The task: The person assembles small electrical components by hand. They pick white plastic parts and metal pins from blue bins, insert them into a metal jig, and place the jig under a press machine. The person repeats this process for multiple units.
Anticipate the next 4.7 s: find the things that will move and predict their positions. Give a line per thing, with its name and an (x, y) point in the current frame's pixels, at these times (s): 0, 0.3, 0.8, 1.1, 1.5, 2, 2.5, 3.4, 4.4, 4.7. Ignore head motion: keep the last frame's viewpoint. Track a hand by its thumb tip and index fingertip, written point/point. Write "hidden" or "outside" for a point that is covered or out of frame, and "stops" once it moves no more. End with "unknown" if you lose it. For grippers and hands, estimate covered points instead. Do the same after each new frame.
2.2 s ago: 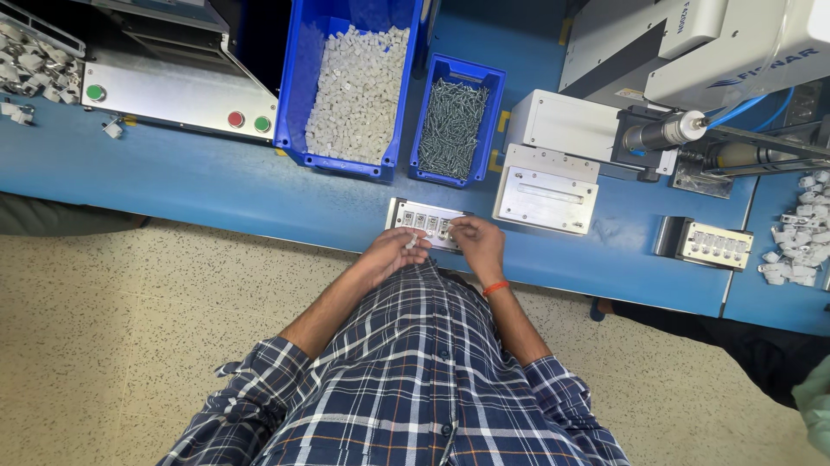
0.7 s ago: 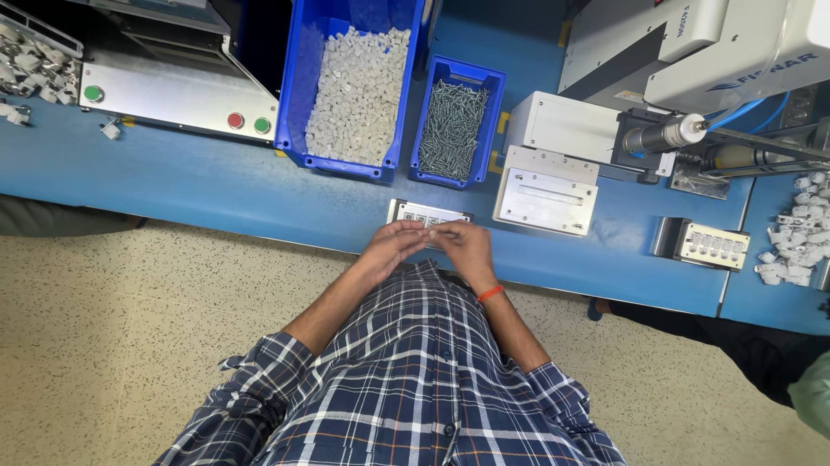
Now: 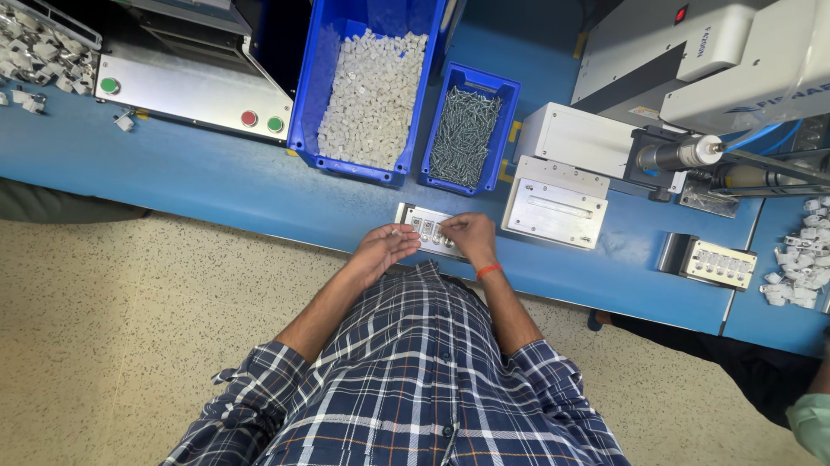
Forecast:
handful of white plastic components: (431, 230) (431, 230) (431, 230) (431, 230) (431, 230) (431, 230) (431, 230) (431, 230) (451, 231) (473, 236)
left hand: (401, 233)/(413, 229) (401, 225)/(419, 222) (415, 227)/(432, 222) (403, 229)/(415, 224) (396, 236)/(405, 223) (395, 228)/(408, 223) (414, 225)/(420, 216) (418, 224)/(418, 217) (416, 229)/(409, 213) (417, 231)/(418, 214)
right hand: (442, 229)/(445, 223) (441, 224)/(443, 218) (421, 235)/(421, 224) (438, 229)/(441, 223) (430, 228)/(432, 222) (428, 227)/(430, 220) (449, 240)/(448, 234) (459, 254)/(461, 248) (443, 233)/(449, 221) (458, 232)/(464, 224)

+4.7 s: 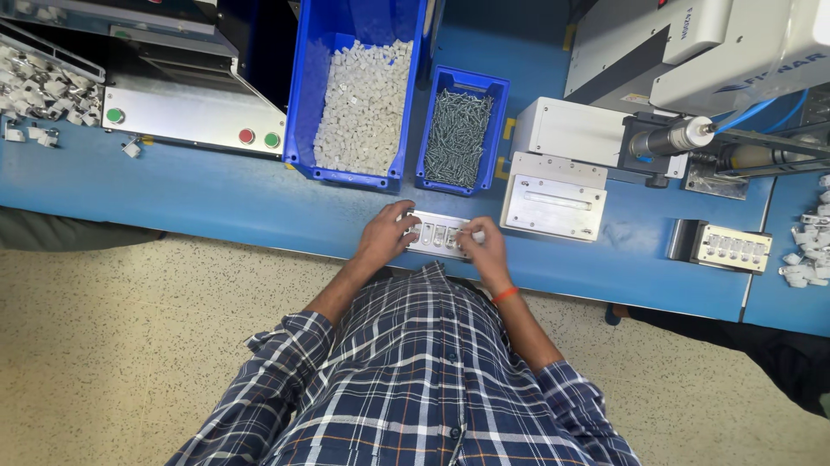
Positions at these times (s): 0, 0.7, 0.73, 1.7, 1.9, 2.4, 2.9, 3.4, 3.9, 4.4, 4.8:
metal five-slot jig plate: (438, 236) (438, 236) (438, 236) (438, 236) (438, 236) (438, 236) (421, 226) (417, 225) (494, 232) (710, 295) (728, 283)
handful of white plastic components: (472, 237) (489, 254) (491, 254) (397, 221) (375, 216) (325, 197) outside hidden hidden hidden hidden
left hand: (416, 236)/(416, 219) (451, 239)/(450, 222) (452, 241)/(453, 223) (386, 196)/(409, 198) (365, 190)/(380, 193) (294, 186)/(305, 184) outside (274, 191)/(269, 190) (420, 260)/(411, 196) (421, 242)/(397, 177) (402, 248)/(372, 185)
right hand: (457, 234)/(463, 226) (504, 239)/(486, 239) (505, 237)/(486, 238) (378, 225)/(378, 206) (349, 232)/(341, 206) (333, 221)/(326, 198) (418, 224)/(421, 212) (420, 251)/(427, 206) (487, 255)/(495, 216) (703, 301)/(700, 274) (714, 289)/(720, 263)

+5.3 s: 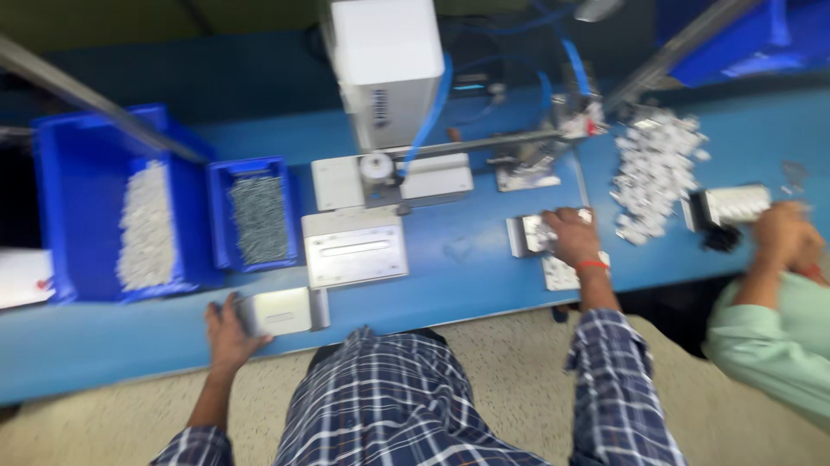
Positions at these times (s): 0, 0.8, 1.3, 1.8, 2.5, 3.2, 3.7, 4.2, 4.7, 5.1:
metal five-slot jig plate: (554, 232) (328, 264) (338, 262) stops
left hand: (272, 341)/(228, 294) (267, 346)/(225, 301) (267, 348)/(227, 302) (266, 344)/(226, 299) (266, 347)/(227, 301) (267, 342)/(226, 298) (265, 341)/(223, 298) (260, 320)/(233, 283) (284, 238)/(285, 217) (281, 246)/(279, 222)
right hand: (552, 243)/(544, 215) (351, 282)/(328, 237) (348, 292)/(334, 239) (364, 283)/(365, 237) (420, 134)/(423, 108) (411, 240)/(414, 226) (388, 300)/(398, 269) (383, 310)/(398, 267) (380, 326)/(402, 266) (378, 329)/(402, 267)

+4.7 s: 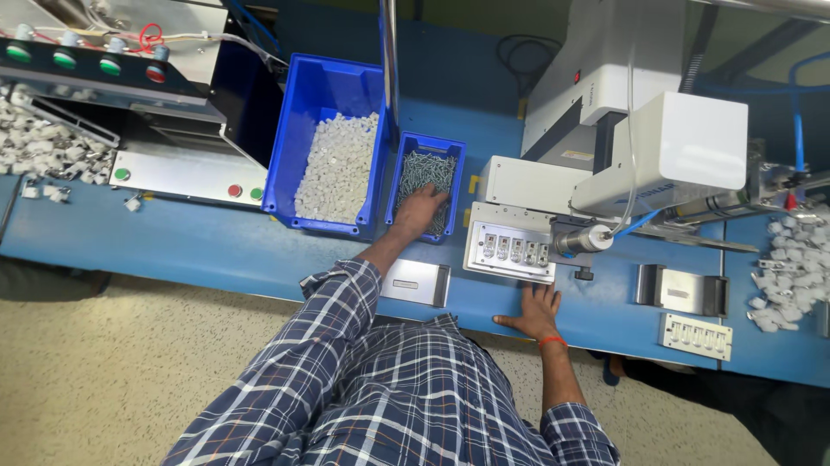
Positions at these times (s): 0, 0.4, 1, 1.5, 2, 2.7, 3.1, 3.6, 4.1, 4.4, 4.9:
small bunch of metal pins: hidden (425, 196) (420, 198) (416, 204) (420, 204) (414, 208) (424, 213) (439, 262) (441, 268) (433, 279) (422, 276)
left hand: (437, 212)/(446, 194) (434, 218)/(441, 197) (432, 197)/(429, 192) (417, 189)/(421, 187) (421, 191)/(430, 185) (418, 196)/(421, 195) (414, 192)/(439, 189) (429, 236)/(460, 239) (435, 253)/(460, 247) (435, 258)/(448, 257) (434, 269)/(438, 270)
right hand: (493, 322)/(529, 275) (490, 324)/(528, 276) (489, 325)/(527, 278) (489, 324)/(526, 276) (489, 323)/(524, 276) (490, 324)/(527, 277) (495, 321)/(523, 288) (456, 288)/(464, 269) (446, 278)/(451, 258) (472, 278)/(476, 264) (600, 270)/(607, 263)

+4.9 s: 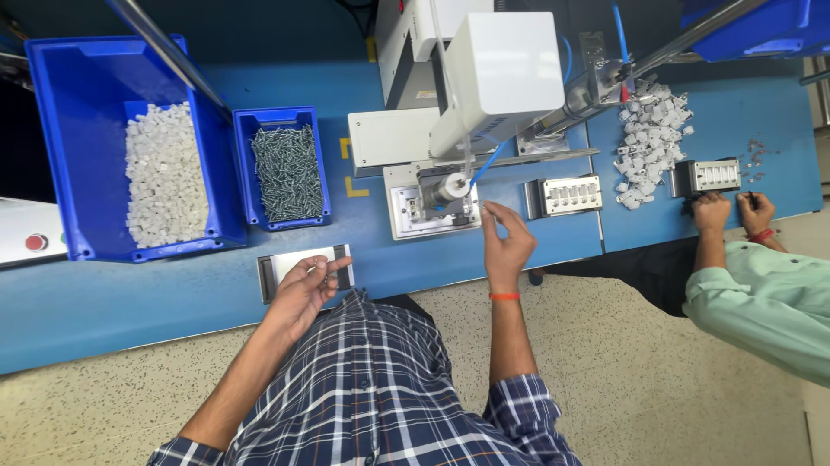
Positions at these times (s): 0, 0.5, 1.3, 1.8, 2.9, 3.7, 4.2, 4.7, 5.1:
small bunch of metal pins: (313, 273) (319, 274) (341, 273) (359, 267) (350, 273) (329, 276) (335, 273) (345, 277) (343, 275)
left hand: (323, 262)/(329, 260) (328, 265)/(331, 263) (355, 267)/(367, 266) (368, 266)/(373, 266) (357, 264)/(366, 274) (339, 264)/(350, 266) (349, 268)/(355, 265) (364, 275)/(365, 274) (349, 278)/(359, 264)
right hand: (484, 212)/(487, 202) (467, 201)/(468, 197) (470, 226)/(473, 217) (380, 272)/(377, 260) (406, 262)/(401, 257) (433, 214)/(435, 209) (420, 223)/(420, 213) (373, 279)/(372, 271) (418, 220)/(422, 215)

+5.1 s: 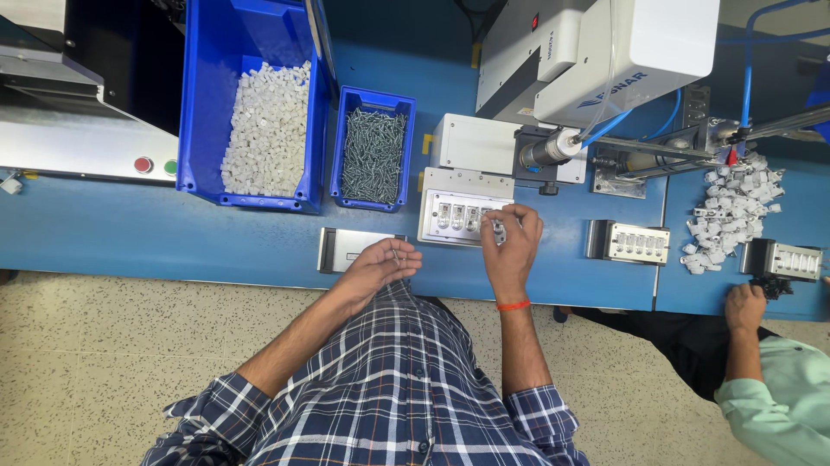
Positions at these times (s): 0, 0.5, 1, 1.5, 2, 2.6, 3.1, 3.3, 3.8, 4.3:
left hand: (401, 260)/(412, 250) (399, 262)/(409, 246) (411, 268)/(420, 247) (387, 246)/(396, 237) (384, 248)/(394, 239) (394, 252)/(396, 236) (412, 261)/(413, 241) (411, 260)/(412, 239) (387, 245)/(394, 236) (388, 247)/(395, 239)
right hand: (483, 222)/(487, 218) (475, 220)/(479, 212) (413, 270)/(413, 261) (465, 217)/(469, 210) (458, 218)/(462, 210) (458, 217)/(460, 208) (421, 265)/(420, 253) (422, 267)/(421, 257) (448, 217)/(450, 211) (448, 212)/(448, 208)

